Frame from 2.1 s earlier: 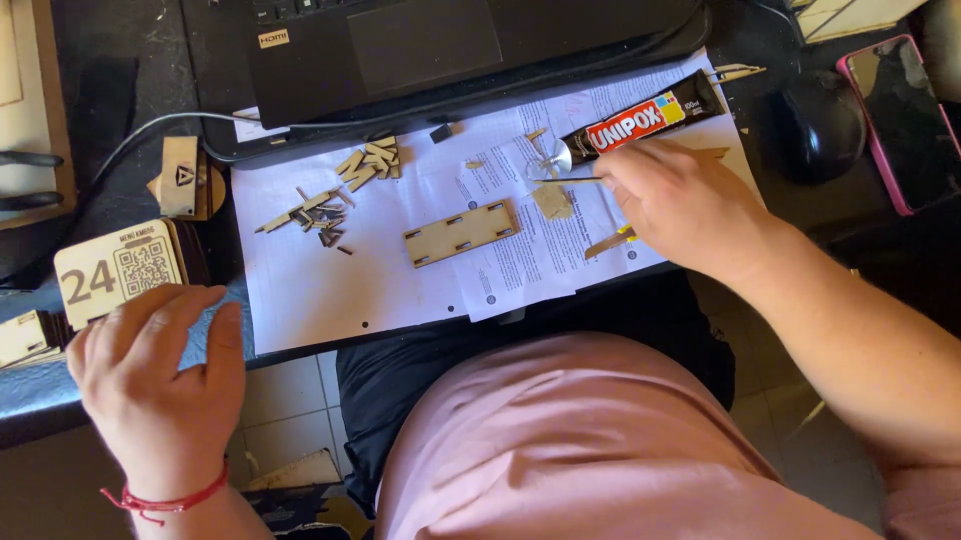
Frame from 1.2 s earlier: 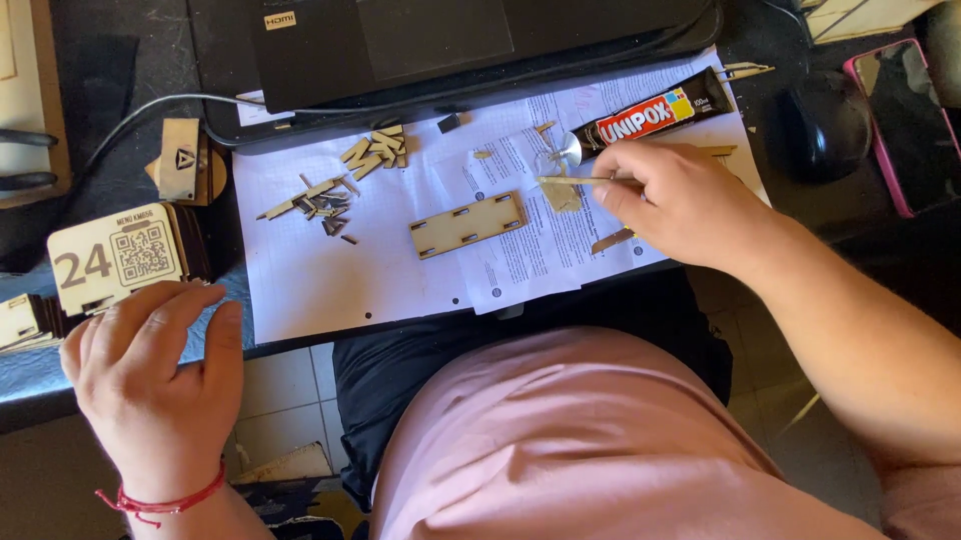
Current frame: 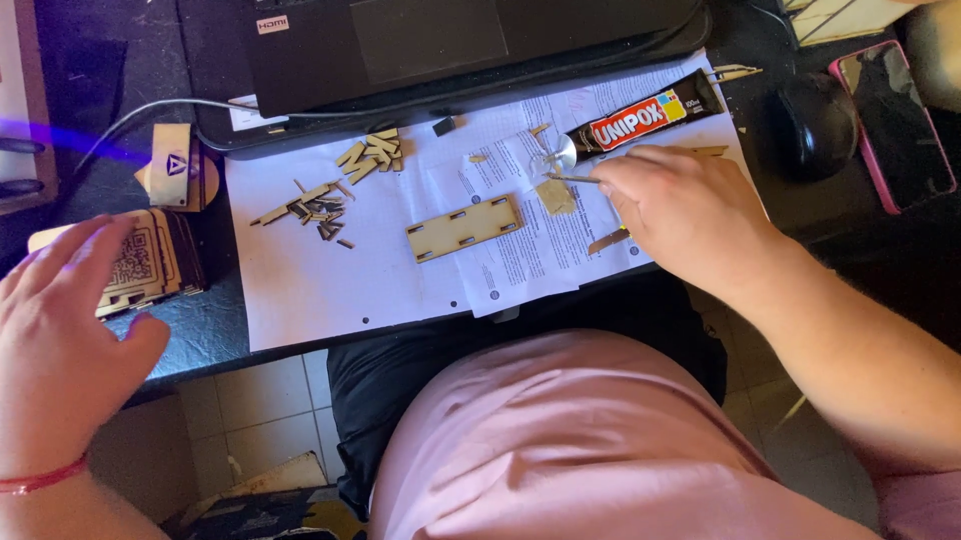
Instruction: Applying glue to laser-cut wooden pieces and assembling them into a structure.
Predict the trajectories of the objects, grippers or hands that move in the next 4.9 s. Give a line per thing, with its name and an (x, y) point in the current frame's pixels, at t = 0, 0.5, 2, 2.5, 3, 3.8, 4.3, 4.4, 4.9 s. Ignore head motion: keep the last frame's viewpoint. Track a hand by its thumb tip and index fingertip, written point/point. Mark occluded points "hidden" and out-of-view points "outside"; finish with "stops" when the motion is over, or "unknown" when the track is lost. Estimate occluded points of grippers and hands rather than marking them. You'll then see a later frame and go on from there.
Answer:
wooden QR plaque numbered 24: (102, 262) (99, 262) (98, 259) (85, 258) (91, 258) (424, 395) (442, 452) (436, 417) (437, 404)
thin wooden glue applicator stick: (587, 179) (579, 183) hidden hidden (616, 183) (473, 281) (467, 310) (492, 311) (546, 334)
left hand: (138, 319)/(130, 223) (117, 314)/(124, 218) (85, 315)/(87, 209) (137, 309)/(104, 207) (133, 314)/(88, 206) (441, 397)/(391, 314) (423, 539)/(410, 332) (412, 453)/(437, 359) (401, 413)/(446, 366)

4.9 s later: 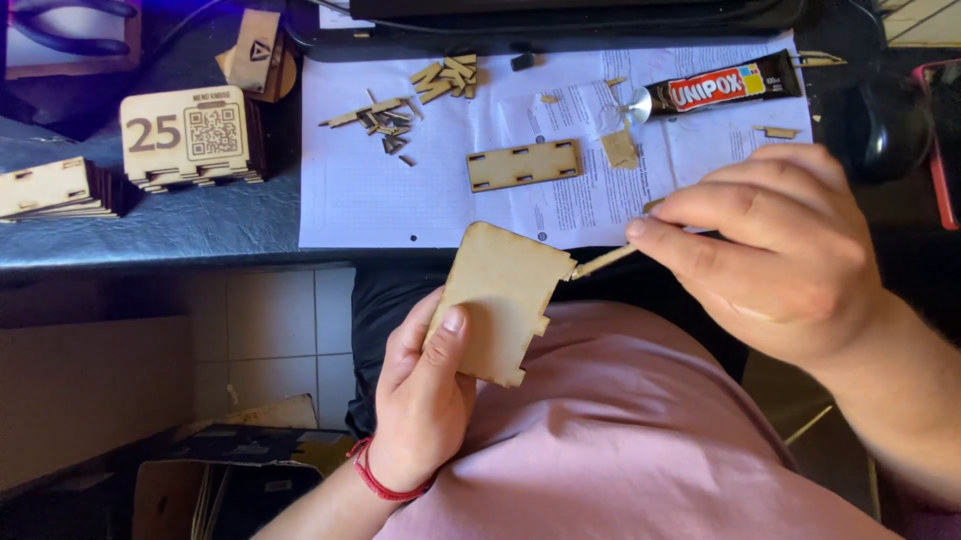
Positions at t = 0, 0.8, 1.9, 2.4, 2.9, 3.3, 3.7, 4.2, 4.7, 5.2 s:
wooden QR plaque numbered 24: (497, 303) (502, 300) (510, 296) (513, 297) (520, 294) (523, 291) (516, 285) (524, 274) (528, 275) (519, 274)
thin wooden glue applicator stick: (613, 256) (614, 258) (618, 259) (635, 245) (631, 244) (632, 244) (639, 263) (610, 290) (617, 269) (687, 197)
left hand: (454, 314)/(497, 286) (462, 314)/(501, 283) (470, 311)/(507, 281) (475, 311)/(514, 285) (482, 309)/(518, 287) (486, 308)/(522, 282) (476, 299)/(506, 263) (485, 289)/(513, 254) (488, 291)/(515, 254) (469, 284)/(497, 246)
right hand: (646, 222)/(636, 236) (643, 233)/(632, 228) (648, 241)/(641, 244) (675, 223)/(670, 231) (650, 232)/(648, 228) (654, 224)/(649, 227) (671, 251)/(661, 245) (644, 268)/(634, 277) (649, 249)/(644, 264) (727, 185)/(712, 188)

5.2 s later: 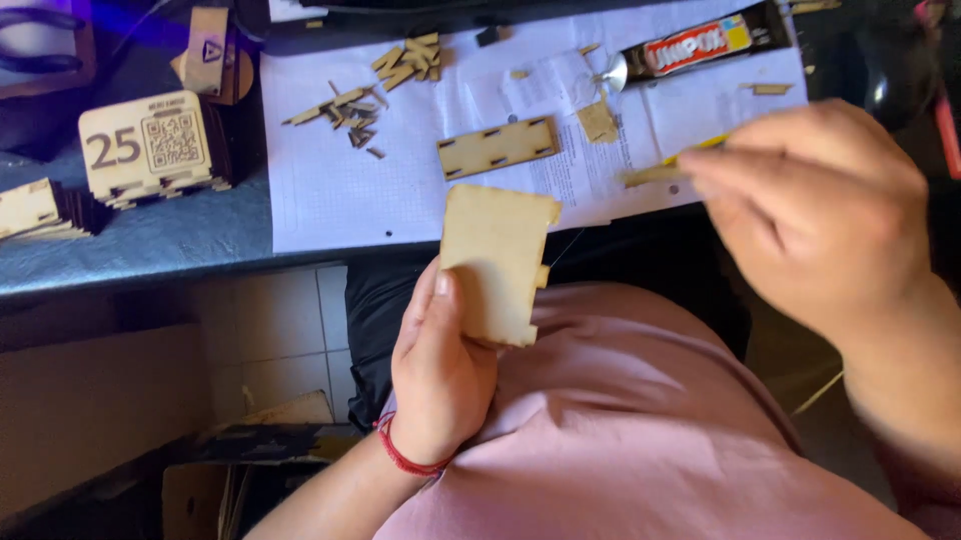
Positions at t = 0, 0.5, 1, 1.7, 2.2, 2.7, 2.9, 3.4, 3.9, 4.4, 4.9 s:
wooden QR plaque numbered 24: (497, 266) (501, 248) (495, 244) (505, 244) (507, 245) (512, 246) (511, 245) (485, 241) (470, 249) stops
thin wooden glue applicator stick: (664, 172) (617, 265) (607, 290) (605, 291) (609, 286) (612, 295) (612, 291) (670, 124) (629, 101) (624, 102) (652, 85)
left hand: (444, 281)/(474, 238) (486, 280)/(498, 270) (484, 275)/(495, 273) (493, 274)/(505, 269) (494, 271)/(506, 267) (498, 272)/(513, 269) (498, 272)/(511, 265) (472, 271)/(483, 254) (455, 279)/(465, 262) stops
right hand: (705, 156)/(690, 161) (660, 239)/(649, 241) (652, 268)/(628, 275) (636, 271)/(630, 271) (654, 267)/(638, 271) (654, 280)/(638, 284) (654, 269)/(644, 282) (721, 131)/(692, 129) (663, 112)/(638, 99) (660, 110)/(633, 94) (668, 115)/(665, 102)

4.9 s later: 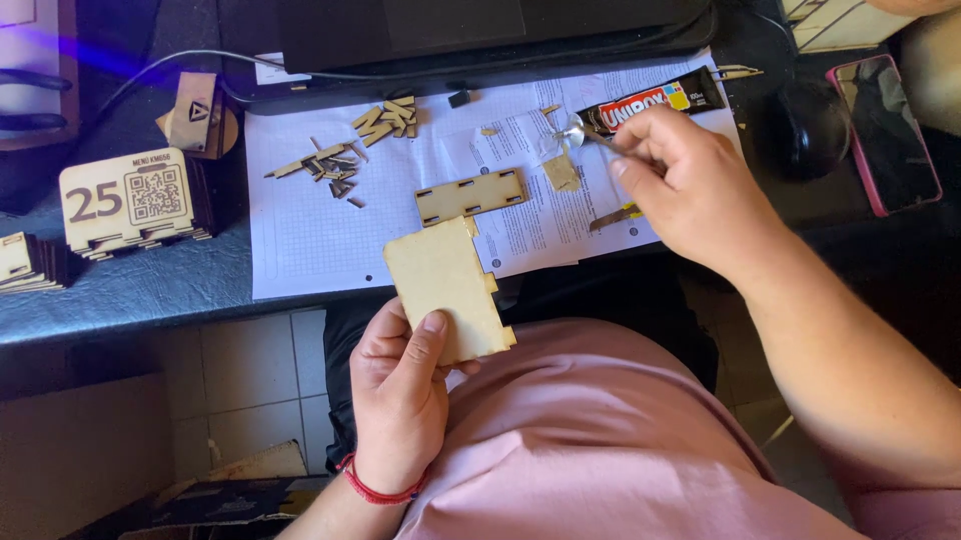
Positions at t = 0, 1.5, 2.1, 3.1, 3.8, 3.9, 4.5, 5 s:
wooden QR plaque numbered 24: (446, 293) (454, 281) (458, 280) (473, 287) (478, 285) (481, 287) (497, 312) (414, 309)
thin wooden glue applicator stick: (604, 141) (551, 319) (553, 319) (584, 304) (605, 254) (599, 255) (612, 226) (592, 164)
left hand: (434, 320)/(442, 305) (444, 307)/(458, 296) (446, 306)/(463, 294) (459, 311)/(472, 298) (465, 310)/(469, 296) (465, 310)/(472, 302) (443, 325)/(472, 305) (365, 330)/(387, 294)
right hand: (619, 167)/(616, 155) (573, 298)/(582, 313) (567, 296)/(599, 306) (626, 268)/(609, 280) (633, 243)/(632, 237) (626, 238)/(626, 238) (644, 223)/(630, 216) (627, 166)/(600, 163)

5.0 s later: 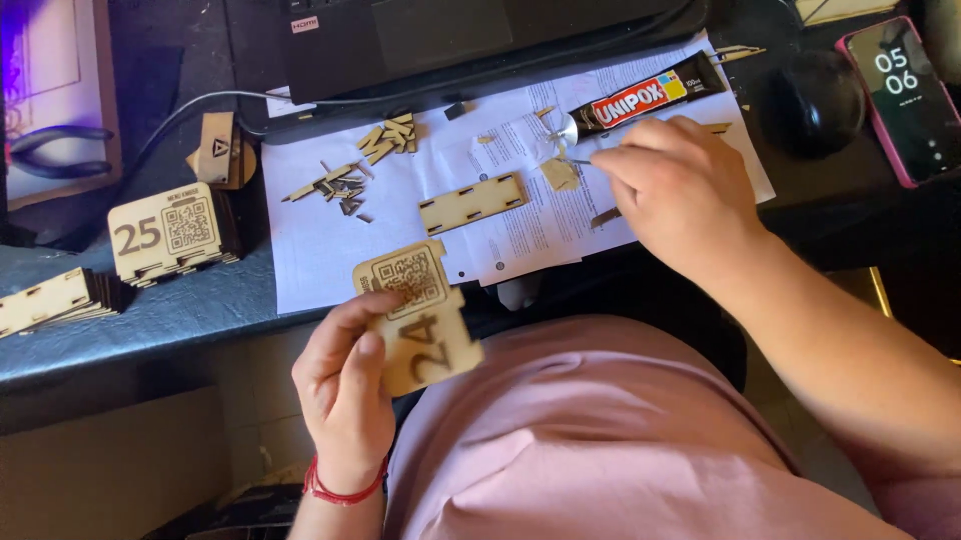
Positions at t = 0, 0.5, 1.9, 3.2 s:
wooden QR plaque numbered 24: (416, 316) (411, 309) (467, 307) (475, 310)
thin wooden glue applicator stick: (586, 162) (563, 155) (559, 243) (567, 265)
left hand: (371, 338)/(391, 303) (388, 325)/(373, 313) (435, 311)/(416, 237) (440, 315)/(420, 242)
right hand: (621, 161)/(593, 160) (600, 158)/(570, 153) (598, 189)/(575, 218) (606, 235)/(593, 240)

